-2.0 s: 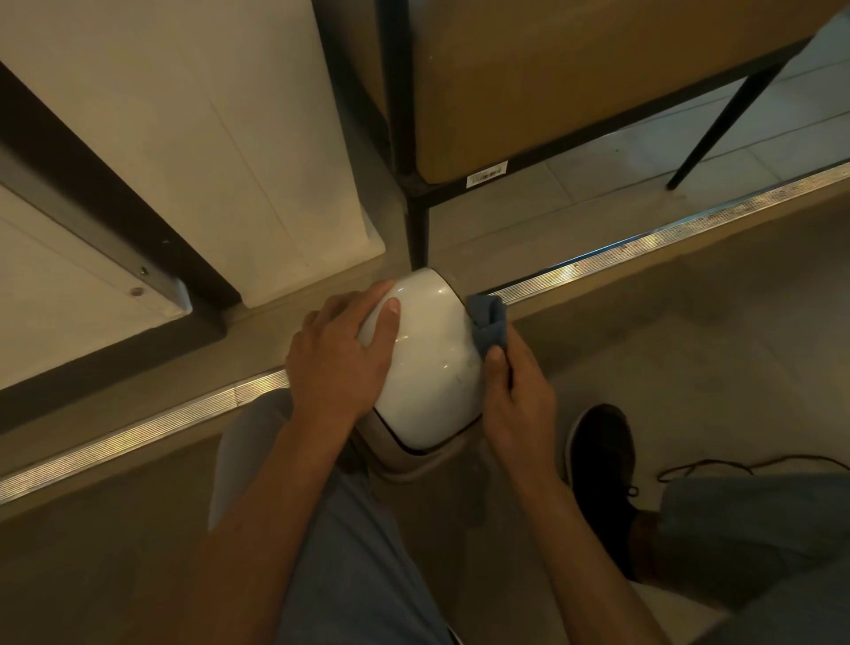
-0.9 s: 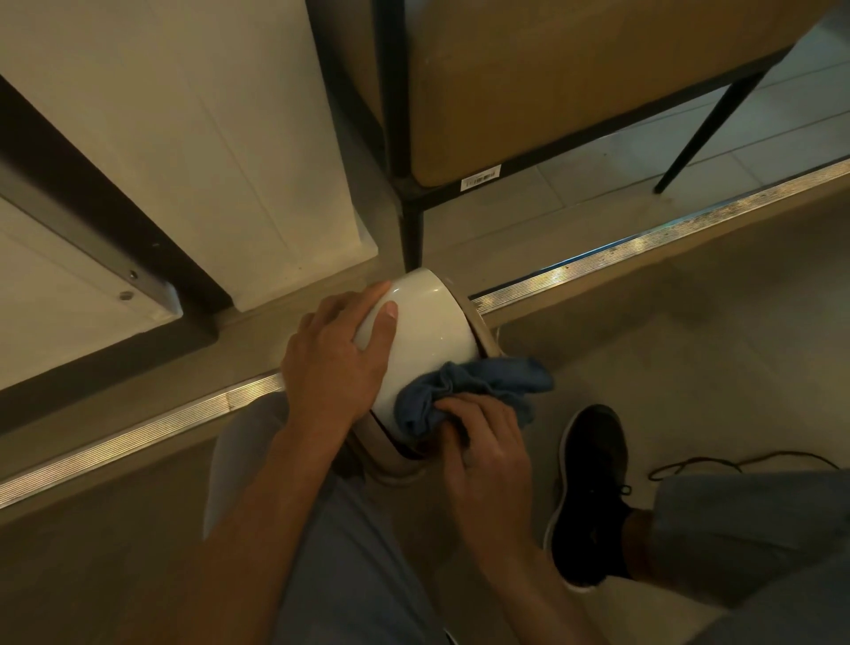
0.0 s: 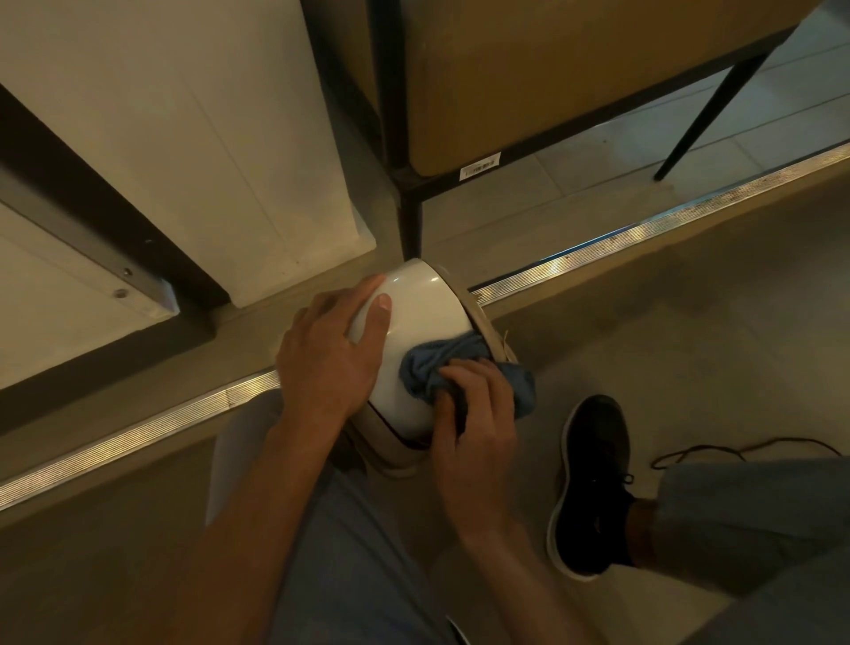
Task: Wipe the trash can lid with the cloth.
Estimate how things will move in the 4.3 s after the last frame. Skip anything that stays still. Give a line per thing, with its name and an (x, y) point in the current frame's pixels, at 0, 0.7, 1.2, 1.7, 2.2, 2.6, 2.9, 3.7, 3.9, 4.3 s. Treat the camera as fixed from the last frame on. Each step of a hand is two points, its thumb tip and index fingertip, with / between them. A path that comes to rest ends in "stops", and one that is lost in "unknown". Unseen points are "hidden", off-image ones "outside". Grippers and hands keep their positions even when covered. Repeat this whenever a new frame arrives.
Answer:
blue cloth: (462, 368) (449, 367) (429, 332) (455, 357) (459, 370) (462, 375) (439, 410) (447, 370) (443, 348) (520, 333)
right hand: (443, 388)/(444, 370) (445, 376)/(452, 356) (430, 342)/(437, 322) (456, 366)/(461, 348) (450, 379)/(451, 361) (444, 391)/(443, 376) (412, 424)/(405, 408) (451, 321)/(455, 304) (444, 271)/(447, 260) (564, 277)/(572, 262)

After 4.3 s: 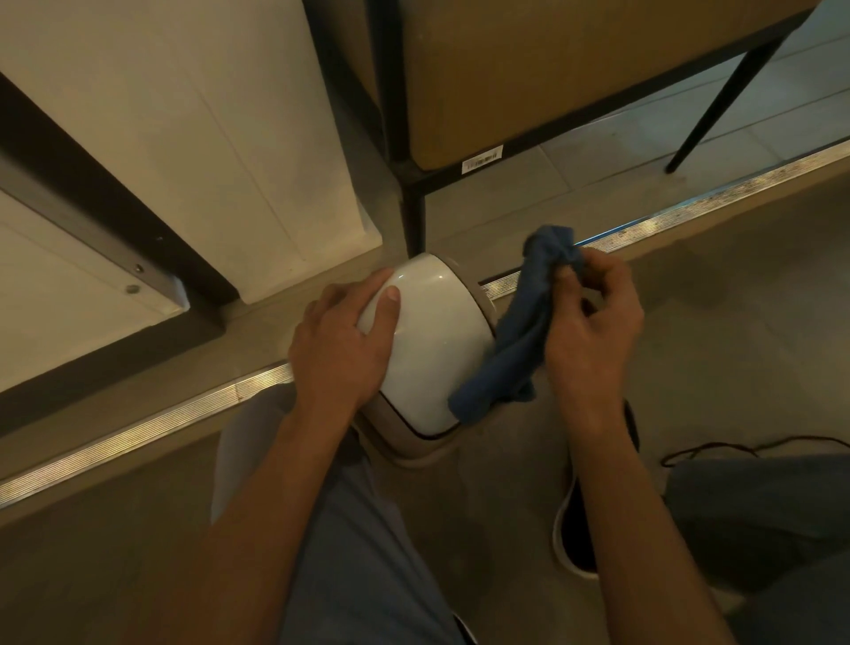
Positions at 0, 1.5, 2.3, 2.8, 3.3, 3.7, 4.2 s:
blue cloth: (521, 326) (520, 334) (527, 344) (526, 351) (512, 314) (519, 327) (544, 377)
right hand: (565, 269)/(573, 254) (489, 274)/(481, 272) (515, 297)/(503, 291) (518, 302)/(508, 296) (487, 279)/(481, 276) (484, 275)/(479, 270) (523, 320)/(516, 318)

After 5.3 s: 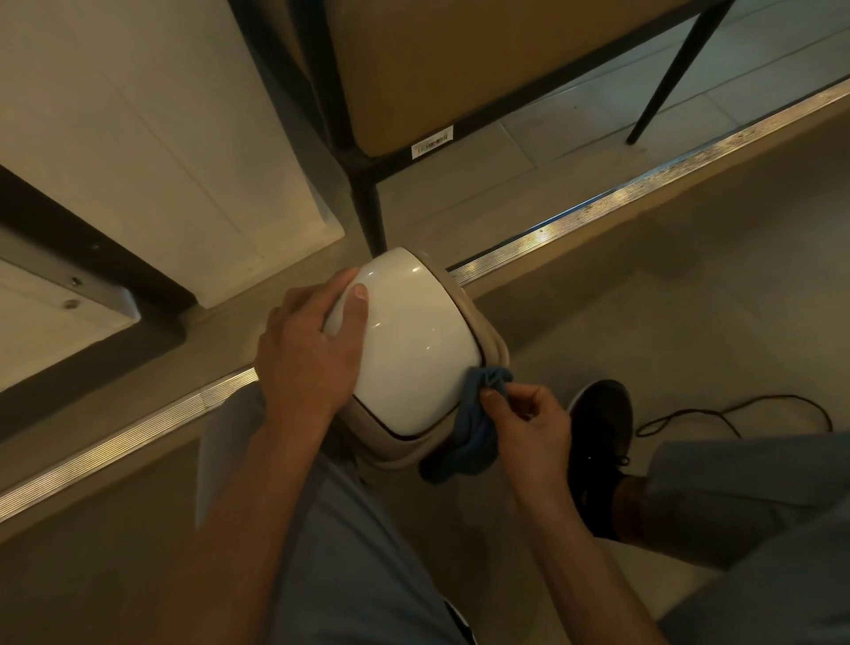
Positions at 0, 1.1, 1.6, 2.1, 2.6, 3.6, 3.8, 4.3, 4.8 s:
blue cloth: (470, 428) (442, 460) (454, 430) (449, 404) (454, 388) (256, 375) (330, 408) (314, 400) (358, 443)
left hand: (352, 287)/(345, 266) (353, 288)/(344, 266) (353, 288)/(339, 270) (354, 294)/(342, 274) (441, 360)/(432, 307) (260, 365)/(235, 353) (350, 410)/(326, 397) (312, 412)/(298, 394) (356, 448)/(356, 433)
right hand: (489, 389)/(499, 392) (453, 422)/(459, 425) (457, 397)/(464, 392) (454, 364)/(455, 346) (463, 355)/(454, 327) (328, 287)/(320, 283) (329, 284)/(329, 286) (329, 284)/(334, 285) (328, 280)/(336, 283)

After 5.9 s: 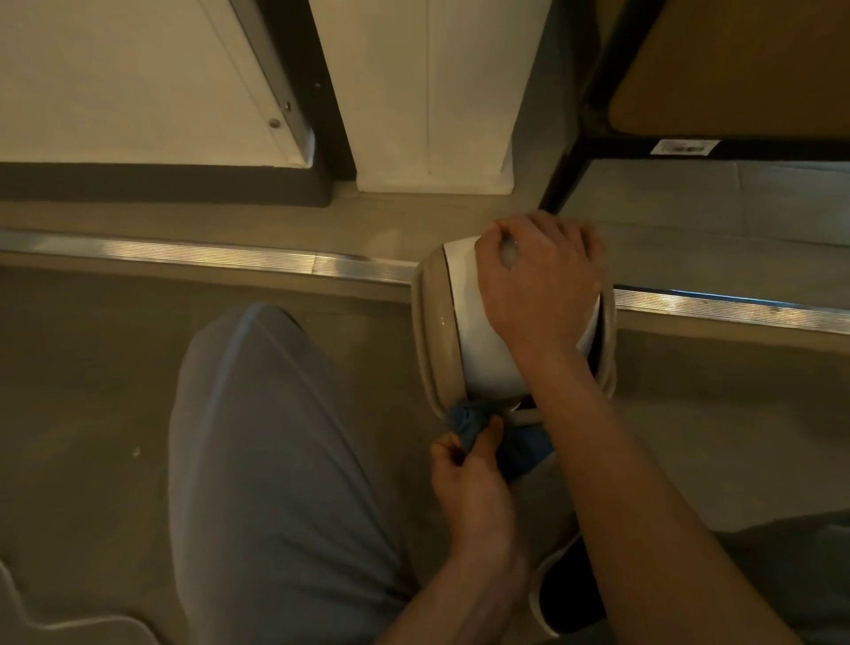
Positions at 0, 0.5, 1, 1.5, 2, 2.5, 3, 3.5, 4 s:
blue cloth: (494, 438) (404, 323) (428, 241) (488, 219) (492, 217) (491, 229) (505, 239) (527, 225) (540, 250)
left hand: (499, 423)/(486, 426) (412, 331)/(416, 308) (417, 241)/(439, 225) (493, 209)/(501, 215) (506, 217)/(500, 225) (504, 235)/(517, 232) (517, 241)/(536, 225) (540, 223)/(547, 219) (531, 264)/(555, 236)
right hand: (500, 225)/(496, 235) (499, 227)/(495, 236) (498, 227)/(496, 237) (529, 231)/(535, 204) (562, 232)/(586, 220) (590, 235)/(589, 227) (594, 237)/(585, 232) stops

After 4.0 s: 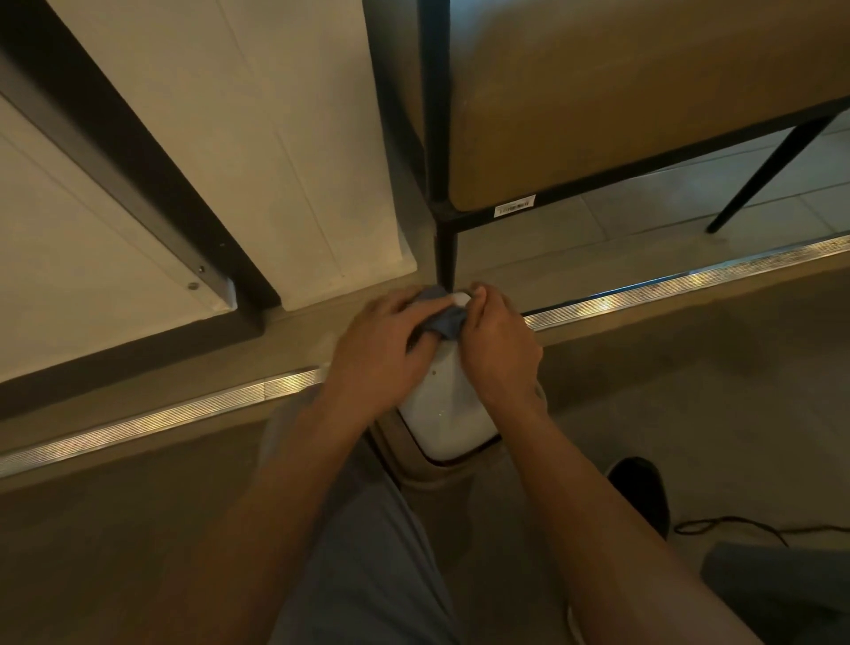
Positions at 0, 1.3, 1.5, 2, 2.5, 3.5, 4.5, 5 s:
blue cloth: (441, 315) (445, 300) (429, 299) (422, 308) (428, 311) (408, 324) (438, 300) (441, 280)
left hand: (438, 328)/(449, 300) (448, 297)/(458, 286) (434, 296)/(440, 286) (418, 310)/(425, 290) (421, 315)/(439, 294) (444, 341)/(441, 312) (448, 295)/(447, 286) (445, 274)/(441, 280)
right hand: (478, 293)/(474, 290) (483, 292)/(477, 290) (483, 292)/(479, 287) (481, 292)/(475, 288) (480, 293)/(476, 289) (476, 285)/(463, 288) (477, 286)/(459, 288) (486, 288)/(470, 317)

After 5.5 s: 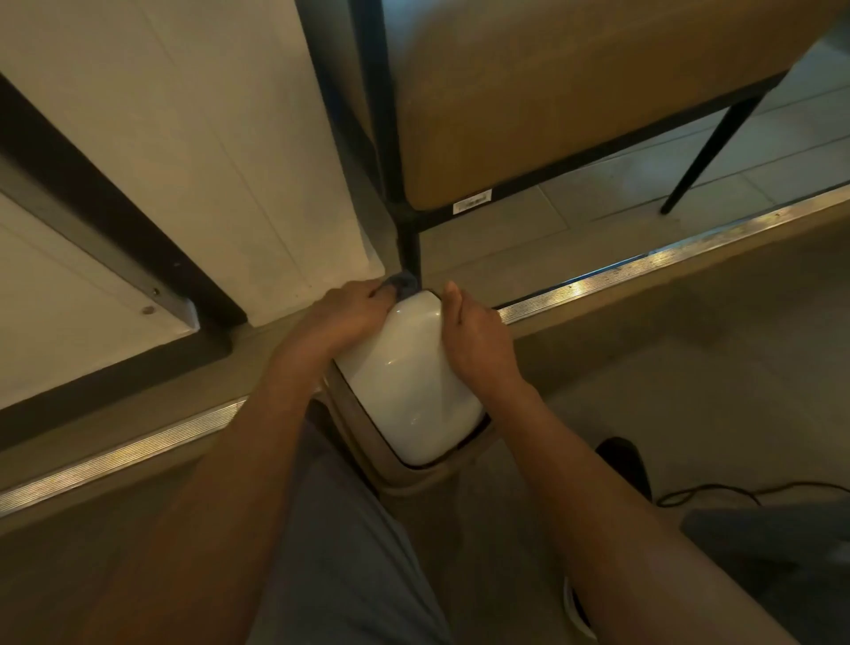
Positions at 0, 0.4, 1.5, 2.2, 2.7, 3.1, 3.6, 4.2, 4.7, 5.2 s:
blue cloth: (398, 285) (378, 321) (411, 286) (364, 301) (347, 356) (377, 324) (402, 313) (376, 350) (373, 345) (415, 301)
left hand: (395, 281)/(394, 290) (366, 318)/(384, 301) (400, 285)/(409, 283) (354, 301)/(365, 304) (356, 396)/(363, 366) (383, 320)/(384, 297) (423, 310)/(412, 286) (454, 372)/(450, 347) (441, 391)/(440, 364) (421, 293)/(413, 278)
right hand: (451, 285)/(438, 315) (450, 286)/(438, 317) (450, 285)/(437, 311) (453, 284)/(440, 313) (453, 285)/(440, 303) (453, 283)/(439, 297) (452, 286)/(431, 290) stops

